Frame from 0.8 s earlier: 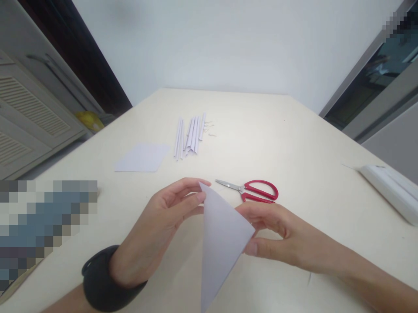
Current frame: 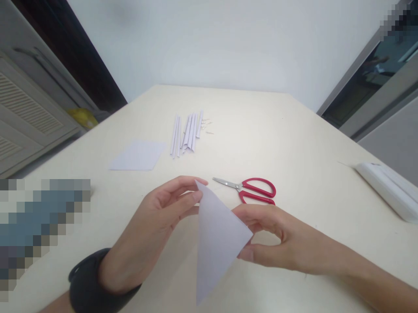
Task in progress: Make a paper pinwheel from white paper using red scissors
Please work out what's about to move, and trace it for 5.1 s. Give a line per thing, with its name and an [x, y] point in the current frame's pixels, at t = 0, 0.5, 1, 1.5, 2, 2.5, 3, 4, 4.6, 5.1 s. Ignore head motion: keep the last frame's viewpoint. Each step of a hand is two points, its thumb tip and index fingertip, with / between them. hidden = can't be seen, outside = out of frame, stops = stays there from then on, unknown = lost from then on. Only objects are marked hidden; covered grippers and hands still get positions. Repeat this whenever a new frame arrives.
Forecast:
folded white paper triangle: [217, 239] [223, 264] [242, 220] [246, 215] [243, 220] [230, 231] [233, 238] [237, 232] [223, 227] [221, 227]
left hand: [207, 191]/[208, 190] [217, 206]/[218, 205] [237, 255]/[238, 203] [225, 235]/[240, 205] [232, 223]/[246, 223] [234, 226]/[235, 241] [232, 243]/[236, 258] [238, 243]/[242, 260] [236, 244]/[237, 247] [236, 230]/[238, 218]
right hand: [237, 257]/[215, 235] [237, 259]/[221, 244] [250, 213]/[259, 221] [245, 208]/[248, 211] [247, 212]/[241, 203] [244, 233]/[234, 221] [243, 238]/[236, 225] [253, 214]/[250, 217] [240, 288]/[210, 209] [224, 252]/[218, 195]

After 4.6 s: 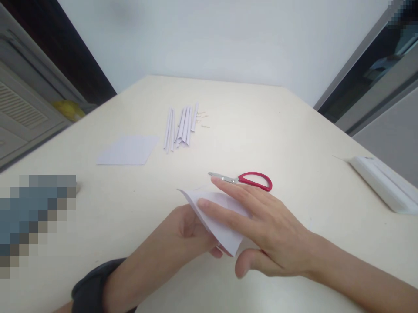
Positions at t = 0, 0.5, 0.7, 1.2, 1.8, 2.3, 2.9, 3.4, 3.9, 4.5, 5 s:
folded white paper triangle: [217, 222] [216, 222] [221, 229] [219, 229] [197, 234] [200, 239] [208, 235] [216, 232] [224, 226] [225, 228] [224, 229]
left hand: [231, 239]/[233, 242] [231, 225]/[233, 213] [234, 243]/[237, 226] [217, 209]/[215, 215] [206, 196]/[207, 206] [205, 199]/[200, 204] [220, 210]/[221, 216] [216, 218]/[236, 214] [222, 224]/[232, 229] [218, 224]/[228, 232] [217, 226]/[222, 239]
right hand: [234, 284]/[204, 204] [219, 247]/[213, 189] [223, 242]/[218, 205] [229, 230]/[223, 190] [232, 263]/[212, 270] [238, 260]/[212, 259] [227, 235]/[221, 244] [231, 219]/[227, 233] [232, 221]/[235, 241] [230, 221]/[228, 237] [229, 221]/[230, 243]

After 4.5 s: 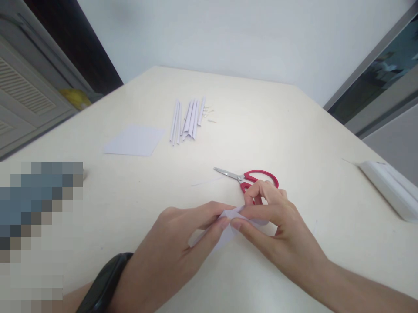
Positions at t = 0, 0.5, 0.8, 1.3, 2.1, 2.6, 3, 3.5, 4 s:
folded white paper triangle: [230, 223] [229, 225] [228, 226] [222, 221] [213, 207] [216, 207] [216, 210] [216, 205] [239, 208]
left hand: [224, 220]/[233, 228] [222, 221]/[226, 235] [222, 219]/[234, 226] [223, 204]/[231, 215] [202, 189]/[203, 199] [206, 193]/[212, 201] [206, 198]/[215, 206] [201, 190]/[210, 191] [221, 204]/[227, 219]
right hand: [235, 217]/[232, 233] [234, 217]/[235, 239] [234, 218]/[230, 235] [240, 210]/[242, 207] [247, 204]/[255, 214] [240, 212]/[246, 187] [243, 198]/[252, 204] [239, 199]/[239, 189] [252, 184]/[263, 201]

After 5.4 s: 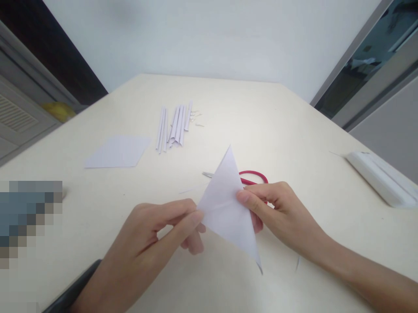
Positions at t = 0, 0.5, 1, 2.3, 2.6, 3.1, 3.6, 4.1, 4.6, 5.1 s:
folded white paper triangle: [228, 210] [224, 201] [216, 189] [246, 244] [245, 242] [241, 225] [242, 223] [242, 230] [242, 240] [231, 204]
left hand: [202, 216]/[199, 252] [199, 207]/[198, 242] [189, 199]/[191, 235] [212, 242]/[200, 286] [212, 236]/[199, 281] [208, 223]/[200, 269] [210, 228]/[203, 268] [211, 230]/[200, 274] [212, 237]/[199, 283] [205, 215]/[206, 242]
right hand: [235, 192]/[259, 228] [232, 197]/[253, 229] [231, 198]/[251, 239] [228, 217]/[237, 230] [241, 194]/[260, 226] [236, 195]/[250, 224] [230, 201]/[235, 231] [240, 185]/[253, 208] [248, 178]/[253, 209] [232, 204]/[238, 223]

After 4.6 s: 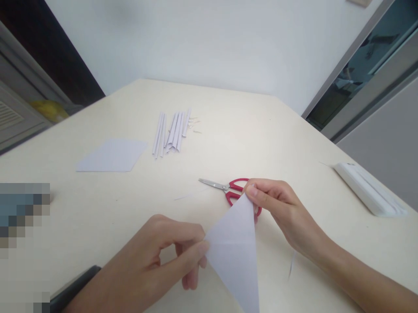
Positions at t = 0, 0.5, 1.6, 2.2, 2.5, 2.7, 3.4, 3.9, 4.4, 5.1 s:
folded white paper triangle: [236, 249] [226, 212] [207, 220] [209, 222] [208, 225] [207, 226] [211, 211] [211, 194] [208, 187] [222, 217]
left hand: [206, 246]/[190, 295] [200, 223]/[199, 251] [195, 203]/[200, 197] [203, 213]/[202, 216] [203, 220]/[199, 229] [204, 216]/[203, 227] [197, 210]/[195, 219] [183, 195]/[190, 196] [192, 201]/[186, 195] [202, 218]/[202, 223]
right hand: [243, 187]/[246, 217] [227, 212]/[232, 231] [225, 217]/[227, 177] [214, 232]/[218, 223] [224, 210]/[218, 232] [225, 209]/[224, 226] [235, 198]/[236, 209] [241, 198]/[232, 213] [228, 202]/[230, 209] [223, 221]/[217, 228]

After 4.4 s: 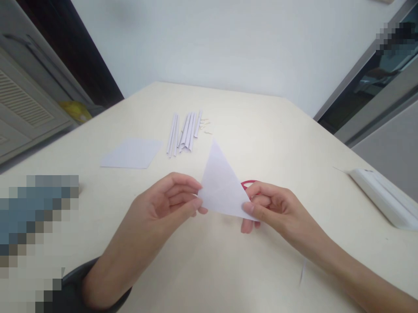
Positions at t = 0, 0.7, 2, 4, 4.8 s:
red-handled scissors: [244, 186] [244, 186] [244, 186] [245, 215] [235, 240]
folded white paper triangle: [221, 187] [234, 217] [192, 218] [163, 206] [170, 208]
left hand: [206, 199]/[201, 193] [215, 216]/[215, 221] [222, 245]/[221, 261] [197, 218]/[192, 255] [200, 220]/[191, 251]
right hand: [240, 202]/[242, 209] [235, 221]/[228, 227] [227, 229]/[243, 229] [272, 220]/[241, 258] [237, 262]/[228, 256]

